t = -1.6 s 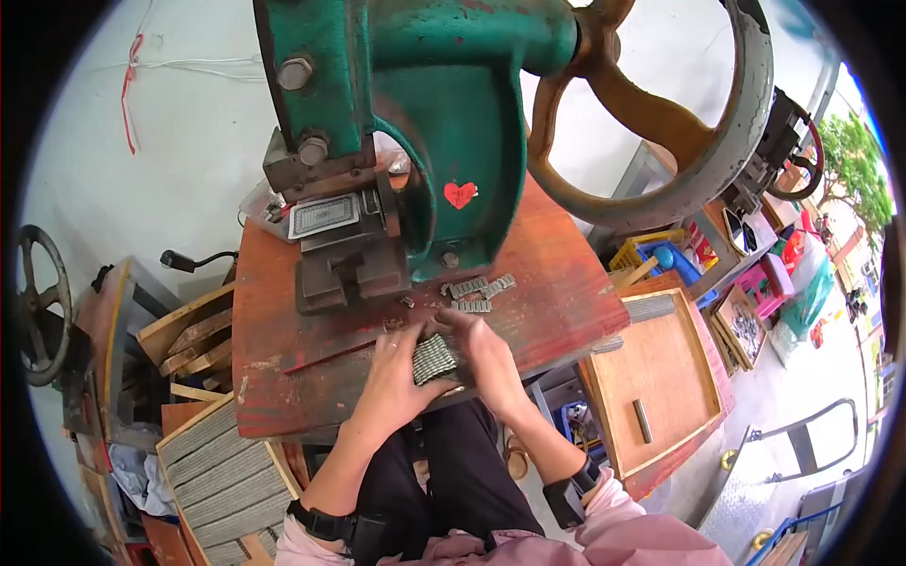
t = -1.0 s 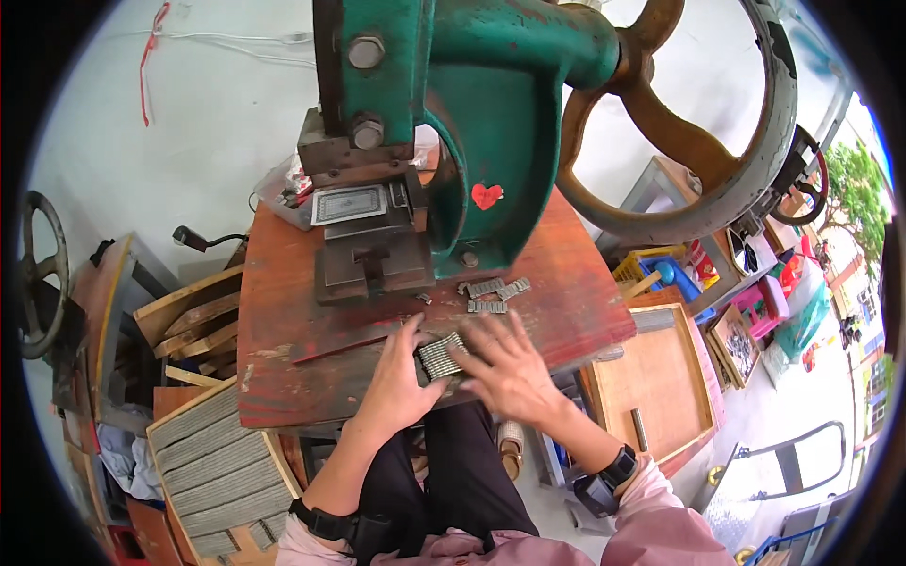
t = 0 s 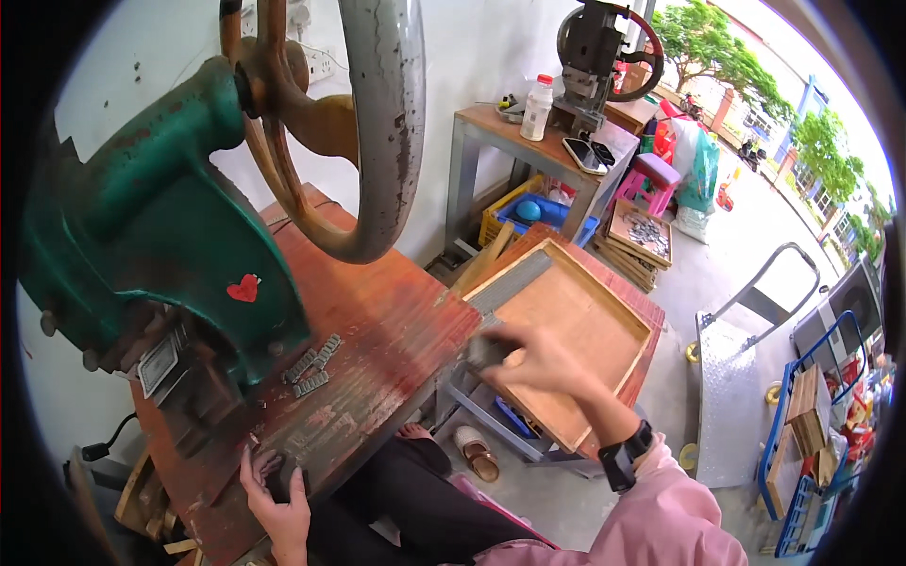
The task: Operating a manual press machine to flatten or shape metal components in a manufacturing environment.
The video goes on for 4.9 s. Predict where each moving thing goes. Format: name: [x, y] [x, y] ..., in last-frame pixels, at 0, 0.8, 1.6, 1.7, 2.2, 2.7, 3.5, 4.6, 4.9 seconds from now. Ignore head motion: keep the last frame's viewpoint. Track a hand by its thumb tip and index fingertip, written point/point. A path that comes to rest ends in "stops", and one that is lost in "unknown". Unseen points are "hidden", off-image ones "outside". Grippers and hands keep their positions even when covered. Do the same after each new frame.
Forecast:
stack of small ribbed metal pieces: [486, 351] [514, 315] hidden hidden hidden hidden hidden hidden hidden
stack of small ribbed metal pieces: hidden hidden outside outside outside outside [254, 515] [171, 347] [172, 348]
small dark block: [279, 481] [297, 474] hidden hidden hidden hidden hidden hidden hidden
left hand: [298, 474]/[247, 441] [315, 464]/[281, 444] outside outside outside outside [277, 525]/[243, 495] [179, 358]/[112, 327] [188, 429]/[159, 406]
right hand: [488, 375]/[481, 339] [513, 324]/[522, 307] [518, 315]/[519, 308] [520, 313]/[522, 306] [527, 316]/[530, 307] [513, 336]/[517, 325] [326, 499]/[294, 459] [193, 351]/[188, 268] [191, 339]/[190, 267]

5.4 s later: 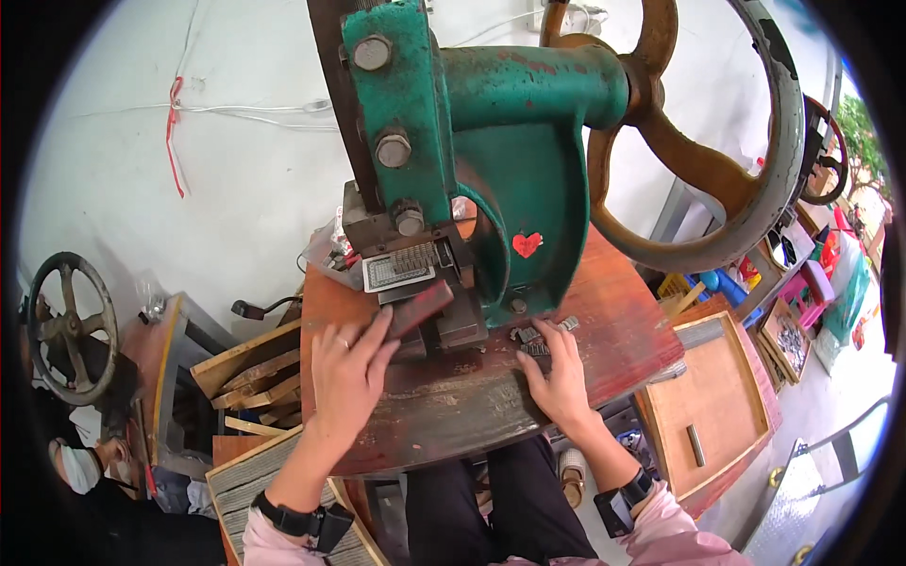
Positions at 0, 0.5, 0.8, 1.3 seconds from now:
flat red metal bar: [406, 316] [395, 278] stops
left hand: [391, 345]/[387, 315] [389, 283]/[370, 266] [405, 278]/[379, 257] [405, 280]/[376, 256]
right hand: [521, 359]/[535, 324] [528, 365]/[532, 348] stops

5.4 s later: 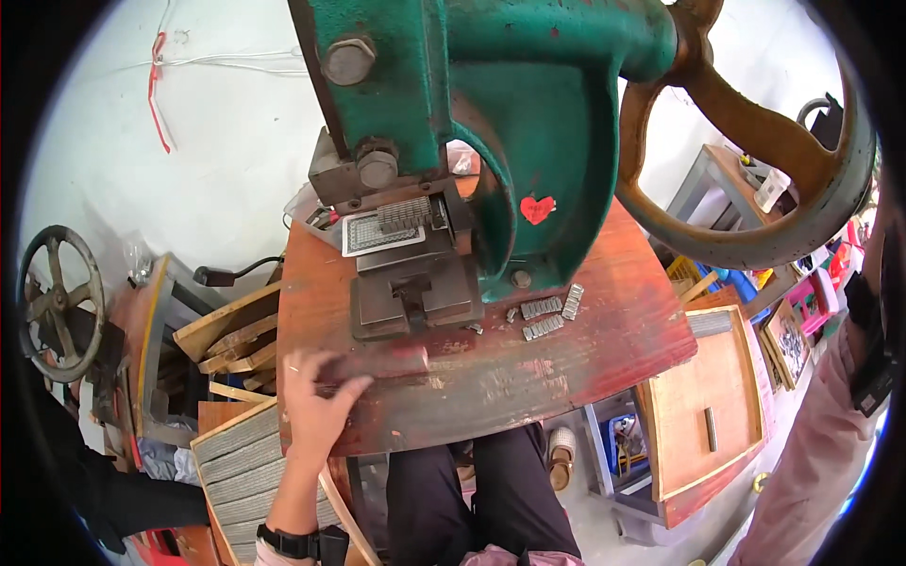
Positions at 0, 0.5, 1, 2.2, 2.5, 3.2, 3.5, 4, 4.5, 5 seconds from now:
stack of small ribbed metal pieces: [403, 215] [402, 221] [339, 273] [476, 415] [426, 395] [457, 398] [461, 399] [476, 398] stops
short steel cylinder: [711, 429] [711, 429] [711, 429] [711, 429] [728, 405] [713, 393] [523, 381] [424, 369] stops
small dark block: hidden hidden hidden [447, 432] [404, 407] hidden hidden hidden hidden hidden
left hand: [357, 376]/[334, 354] [398, 240]/[368, 210] [375, 285]/[332, 268] [489, 429]/[457, 412] [441, 405]/[413, 373] [471, 413]/[450, 369] [473, 414]/[445, 376] [478, 416]/[449, 384] stops

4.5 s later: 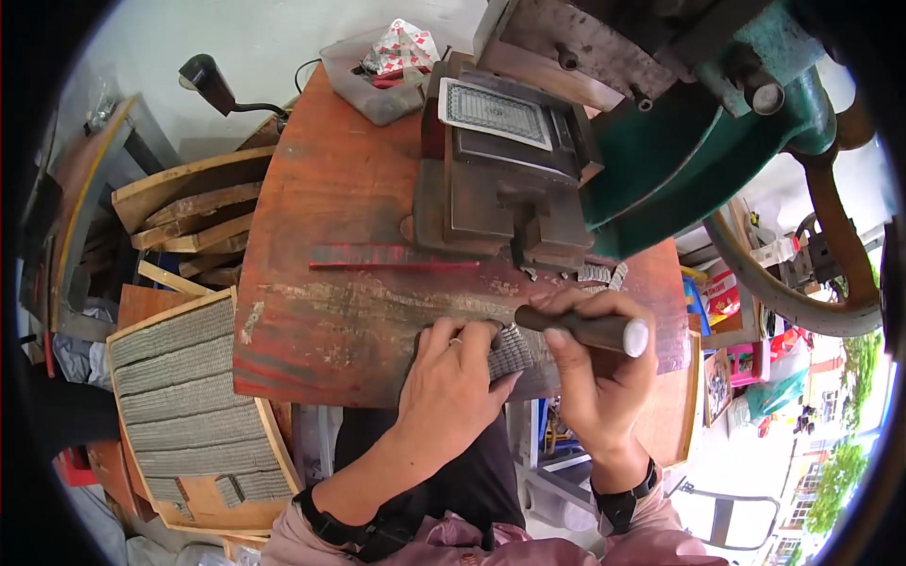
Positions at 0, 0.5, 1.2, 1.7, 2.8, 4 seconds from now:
short steel cylinder: [580, 328] [577, 330] [609, 347] [582, 340] [606, 367] hidden
right hand: [536, 328]/[565, 294] [541, 335]/[568, 304] [556, 342]/[591, 311] [557, 345]/[574, 318] [556, 368]/[570, 341] [706, 381]/[702, 370]

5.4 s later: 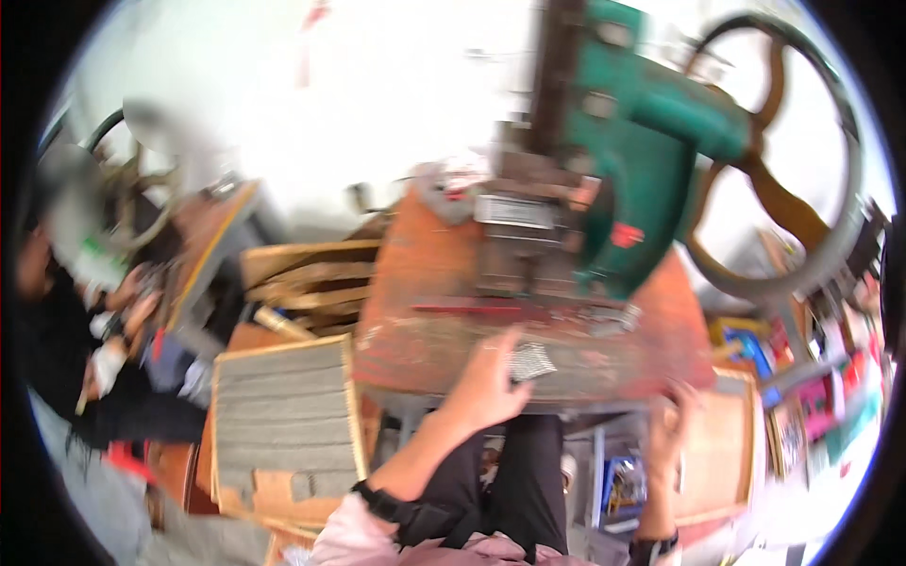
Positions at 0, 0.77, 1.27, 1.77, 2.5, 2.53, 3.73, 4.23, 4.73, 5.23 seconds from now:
stack of small ribbed metal pieces: [531, 362] [518, 369] [714, 409] [703, 409] hidden hidden hidden hidden hidden hidden
stack of small ribbed metal pieces: [302, 485] [302, 485] [302, 485] [302, 485] [302, 485] [302, 485] [309, 482] [374, 421] [520, 366] [520, 368]
small dark block: hidden [491, 371] [478, 368] [484, 370] [484, 393] [469, 403] hidden hidden hidden hidden
left hand: [532, 382]/[522, 327] [505, 383]/[477, 307] [491, 366]/[471, 314] [504, 366]/[491, 340] [492, 380]/[494, 369] [473, 389]/[474, 378] [322, 488]/[300, 475] [383, 441]/[375, 403] [511, 388]/[519, 346] [506, 389]/[510, 331]
right hand: [658, 408]/[672, 386] [526, 395]/[532, 355] [712, 416]/[714, 409] [698, 414]/[706, 413] [691, 436]/[704, 427] [690, 438]/[704, 428] [690, 426]/[704, 418] [636, 413]/[649, 390] [535, 366]/[546, 323] [525, 390]/[532, 335]

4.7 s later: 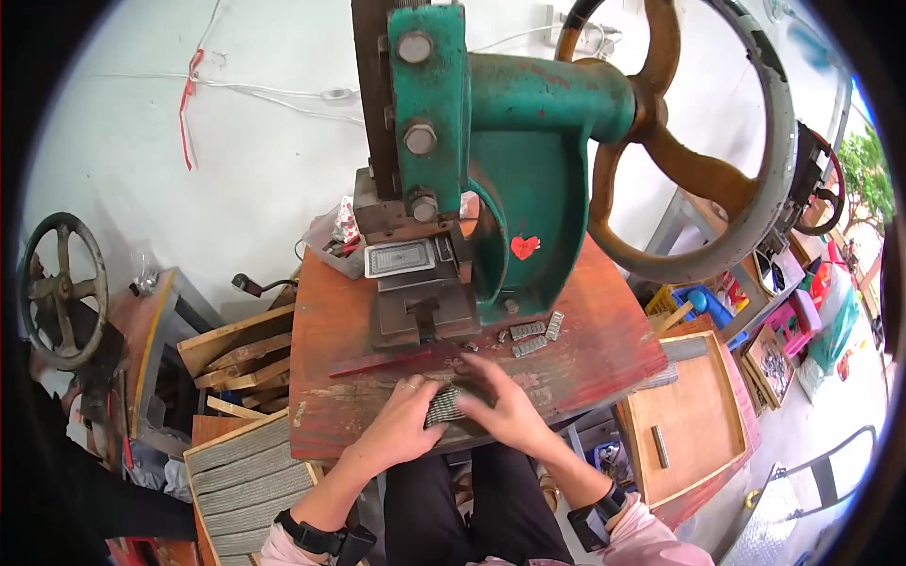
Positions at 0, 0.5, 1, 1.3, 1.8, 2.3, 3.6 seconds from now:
stack of small ribbed metal pieces: [446, 406] [447, 405] [414, 292] [415, 247] stops
flat red metal bar: [379, 361] [379, 361] [383, 359] [384, 359] [388, 357] [403, 277] [411, 266]
left hand: [448, 426]/[444, 383] [443, 428]/[429, 372] [404, 322]/[345, 256] [405, 261]/[346, 198] [372, 362]/[370, 334] [387, 296]/[382, 275] [406, 271]/[383, 249]
right hand: [462, 401]/[464, 354] [461, 425]/[451, 371] [427, 320]/[479, 233] [425, 265]/[466, 200] [439, 255]/[466, 204] [517, 359]/[532, 328] [518, 360]/[518, 349]

